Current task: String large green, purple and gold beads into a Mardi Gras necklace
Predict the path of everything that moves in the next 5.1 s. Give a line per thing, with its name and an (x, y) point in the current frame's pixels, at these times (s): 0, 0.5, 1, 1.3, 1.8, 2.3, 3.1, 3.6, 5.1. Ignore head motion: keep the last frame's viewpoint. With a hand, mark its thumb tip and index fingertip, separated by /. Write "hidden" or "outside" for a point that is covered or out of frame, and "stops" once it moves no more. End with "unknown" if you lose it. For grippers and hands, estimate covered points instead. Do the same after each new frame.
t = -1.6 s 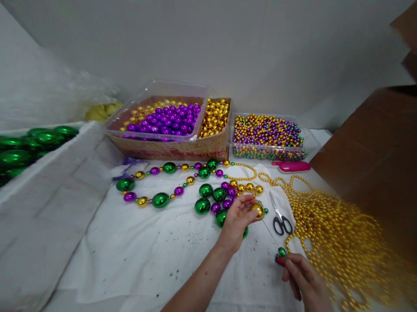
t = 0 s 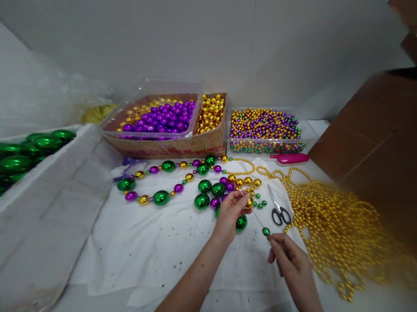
long beading needle: (258, 219) (254, 224) (275, 209) (280, 203) (265, 226) (261, 227) (271, 224) (266, 227) hidden
small green bead: (266, 231) (268, 238) (270, 244) (272, 244) (272, 249) (272, 250) (273, 252) (273, 254) hidden
large gold bead: (248, 205) (259, 241) (278, 246) (279, 248) (278, 259) (277, 261) (271, 261) (279, 268) hidden
small purple bead: hidden hidden hidden hidden (245, 198) (239, 195) (263, 206) (282, 250) hidden
large green bead: (240, 222) (240, 222) (240, 222) (240, 222) (240, 222) (240, 222) (240, 222) (240, 210) (248, 212)
left hand: (249, 197)/(247, 194) (247, 202)/(253, 208) (246, 200)/(250, 202) (253, 203)/(255, 203) (244, 198)/(246, 194) (238, 195)/(239, 191) (244, 213)/(243, 206) (241, 209)/(239, 204) (249, 217)/(236, 196)
right hand: (271, 241)/(268, 243) (267, 235)/(264, 219) (280, 224)/(273, 222) (287, 226)/(277, 219) (282, 248)/(273, 240) (280, 254)/(272, 246) (280, 241)/(277, 245) (289, 258)/(282, 263) unknown

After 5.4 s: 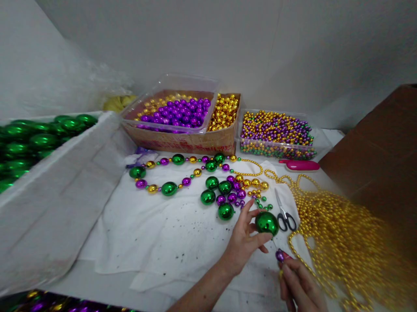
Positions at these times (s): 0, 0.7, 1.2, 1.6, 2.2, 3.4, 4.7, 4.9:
long beading needle: (274, 243) (229, 208) (252, 216) (275, 224) (265, 222) (262, 229) (275, 225) (272, 225)
large gold bead: (281, 276) (266, 252) hidden hidden hidden hidden hidden hidden
small purple bead: (280, 256) hidden hidden hidden (268, 256) hidden (277, 274) (277, 274)
large green bead: (267, 225) (236, 231) (262, 251) (266, 254) (271, 272) (264, 265) (273, 257) (270, 260)
small gold bead: hidden hidden hidden hidden (252, 193) (260, 217) (277, 255) (273, 259)
left hand: (272, 237)/(253, 200) (233, 209)/(243, 213) (244, 200)/(252, 202) (252, 189)/(256, 193) (250, 193)/(251, 189) (259, 210)/(259, 213) (247, 197)/(251, 195) (244, 197)/(247, 191)
right hand: (285, 264)/(278, 265) (251, 247)/(245, 225) (265, 237)/(258, 242) (283, 242)/(273, 241) (280, 254)/(269, 249) (265, 240)/(263, 252) (282, 247)/(274, 242) (281, 249)/(274, 247)

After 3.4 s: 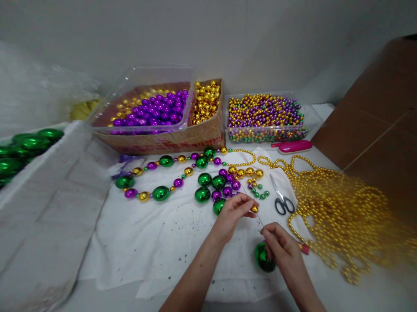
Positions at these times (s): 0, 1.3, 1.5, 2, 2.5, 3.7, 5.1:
long beading needle: (259, 220) (271, 214) (269, 214) (261, 218) (260, 222) (260, 222) (264, 222)
small purple bead: hidden (278, 262) (278, 263) (278, 263) (277, 264) (273, 270) (274, 270)
large green bead: (265, 256) (272, 246) (269, 249) (272, 247) (271, 248) (266, 253) (272, 251)
small gold bead: (255, 209) (276, 244) (273, 248) hidden hidden hidden hidden
large purple bead: (236, 185) hidden hidden (234, 183) (233, 187) (235, 197) (233, 197)
left hand: (253, 202)/(254, 205) (242, 190)/(245, 187) (239, 189)/(242, 182) (230, 179)/(235, 179) (227, 183)/(236, 185) (234, 194)/(239, 188) (231, 192)/(231, 192)
right hand: (263, 231)/(262, 242) (280, 235)/(272, 230) (279, 237)/(273, 235) (280, 248)/(272, 241) (277, 250)/(273, 244) (272, 246)/(268, 241) (282, 245)/(278, 236)

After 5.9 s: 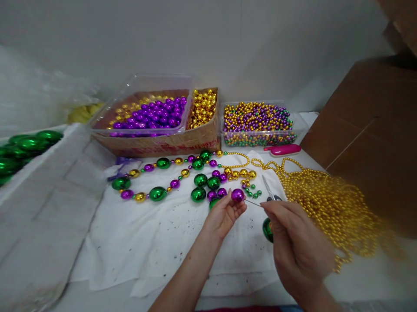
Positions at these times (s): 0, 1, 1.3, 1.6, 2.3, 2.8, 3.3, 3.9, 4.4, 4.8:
long beading needle: (253, 204) (250, 201) (250, 201) (237, 189) (217, 210) (230, 205) (266, 210) (263, 208) (252, 216) (253, 217)
large gold bead: hidden hidden hidden hidden hidden hidden (274, 247) (275, 249) (273, 255) (274, 255)
large green bead: (268, 229) (261, 223) (259, 225) (258, 229) (254, 239) (251, 246) (253, 238) (260, 235) (261, 238) (261, 238)
small gold bead: hidden hidden hidden hidden hidden hidden (252, 235) (263, 222) (271, 227) (271, 227)
large purple bead: (238, 196) (237, 198) (239, 198) (245, 200) (246, 249) (246, 236) (262, 239) (271, 228) hidden hidden
small green bead: hidden hidden hidden hidden hidden hidden hidden (244, 184) (234, 188) (239, 193)
left hand: (231, 192)/(238, 194) (232, 193)/(237, 195) (234, 192)/(238, 195) (238, 194)/(245, 194) (215, 200)/(229, 194) (227, 200)/(241, 195) (249, 186)/(253, 187) (243, 185)/(247, 182) (232, 188)/(237, 186) (238, 191)/(243, 191)
right hand: (276, 219)/(260, 208) (267, 215)/(253, 205) (265, 213)/(249, 203) (264, 218)/(252, 210) (239, 235)/(239, 246) (248, 223)/(246, 232) (271, 229)/(271, 231) (276, 230)/(270, 223) (268, 241)/(263, 234) (265, 241)/(262, 234)

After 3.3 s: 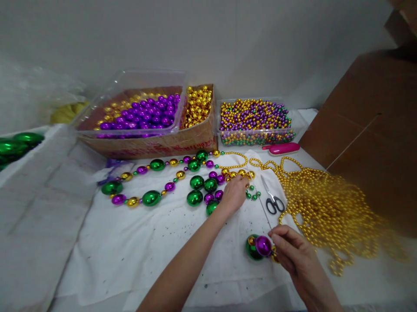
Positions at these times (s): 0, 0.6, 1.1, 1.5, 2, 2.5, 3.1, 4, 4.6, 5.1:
long beading needle: (266, 215) (263, 212) (252, 221) (252, 222) (260, 216) (263, 217) (249, 224) (252, 219) (224, 203) (213, 224)
small purple bead: hidden (267, 257) (266, 262) (266, 263) (265, 260) (268, 259) (265, 261) (262, 265) (256, 269) hidden
large green bead: (253, 246) (261, 241) (263, 244) (263, 245) (261, 243) (263, 242) (260, 245) (261, 245) (251, 251) (251, 257)
small gold bead: (252, 242) (264, 227) (272, 233) (272, 233) hidden hidden (269, 235) (267, 232) hidden hidden
large purple bead: (263, 246) (272, 233) hidden hidden hidden (279, 236) (273, 242) (275, 236) (257, 236) (222, 259)
small green bead: hidden (242, 187) (232, 191) (237, 197) (264, 227) (271, 232) hidden hidden (251, 237) (254, 253)
large gold bead: hidden hidden (226, 179) (226, 179) (226, 179) (234, 180) (227, 190) (232, 197) (240, 226) (227, 268)
left hand: (248, 187)/(252, 188) (242, 187)/(245, 184) (230, 190)/(235, 189) (237, 195)/(241, 195) (224, 186)/(226, 183) (239, 184)/(239, 178) (224, 189)/(227, 184) (235, 203)/(227, 181) (226, 210)/(233, 211) (207, 221)/(217, 226)
right hand: (272, 235)/(272, 237) (278, 237)/(270, 228) (270, 249)/(264, 240) (266, 249)/(262, 240) (269, 240)/(268, 237) (275, 244)/(272, 244) (266, 256)/(265, 256) (266, 249)/(266, 245) (254, 246)/(258, 242) (232, 253)/(224, 258)

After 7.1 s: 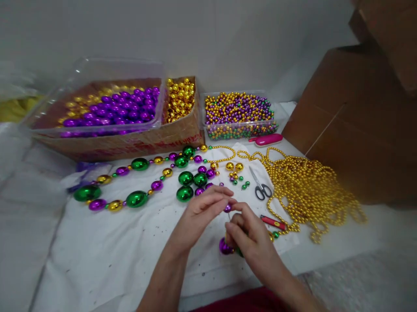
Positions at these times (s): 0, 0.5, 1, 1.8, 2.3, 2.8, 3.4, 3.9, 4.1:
long beading needle: (229, 217) (92, 247) (118, 223) (254, 126) (251, 170) (249, 181) (232, 207) (226, 226) (225, 227)
small green bead: (276, 235) (250, 237) (252, 222) (253, 210) stops
large gold bead: hidden (236, 239) (241, 230) (248, 216) stops
large purple bead: (225, 246) hidden hidden (195, 267) (213, 251) stops
large gold bead: hidden hidden hidden (195, 256) (195, 244) (197, 247) stops
small purple bead: (227, 208) hidden hidden hidden hidden (191, 239) stops
large green bead: hidden (206, 204) (206, 204) (206, 204) (206, 204) (206, 204) (207, 206) (195, 199) (193, 200)
right hand: (228, 222)/(225, 213) (156, 261)/(153, 268) (180, 228)/(174, 234) (240, 176)/(235, 184) (251, 203)/(245, 207) (256, 205)/(249, 201) (246, 231)/(240, 226) (247, 245)/(241, 241) (245, 247)/(239, 242)

